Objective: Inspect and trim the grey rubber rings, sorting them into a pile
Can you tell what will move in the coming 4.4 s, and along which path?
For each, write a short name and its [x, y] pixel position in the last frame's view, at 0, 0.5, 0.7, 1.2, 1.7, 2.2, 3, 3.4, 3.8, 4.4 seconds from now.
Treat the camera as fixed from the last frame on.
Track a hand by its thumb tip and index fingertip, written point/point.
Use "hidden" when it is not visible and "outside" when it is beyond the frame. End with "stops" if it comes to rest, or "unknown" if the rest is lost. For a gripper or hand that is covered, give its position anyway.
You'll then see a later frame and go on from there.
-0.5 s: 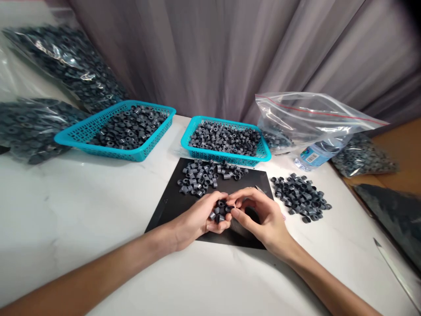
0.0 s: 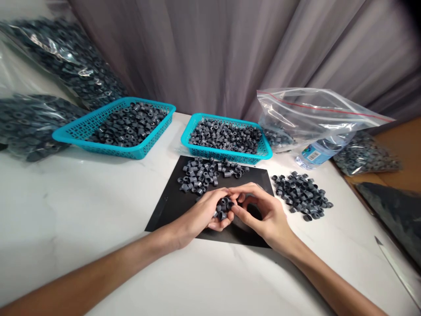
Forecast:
handful of grey rubber rings: [223, 208] [223, 213] [223, 212] [223, 213] [221, 215] [223, 212] [227, 211] [230, 218] stops
left hand: [232, 192]/[237, 203] [233, 183]/[233, 207] [233, 183]/[234, 208] [232, 182]/[234, 209] [230, 181]/[231, 209] [235, 193]/[233, 209] [230, 188]/[248, 209] [241, 202]/[255, 216] [240, 202]/[257, 218] [243, 199]/[260, 217]
right hand: [236, 207]/[230, 192] [237, 209]/[224, 206] [237, 208]/[224, 205] [239, 208]/[225, 206] [235, 216]/[221, 210] [277, 177]/[276, 179] [294, 182]/[288, 181] [242, 206]/[240, 210] [246, 205]/[243, 210] [246, 204]/[239, 204]

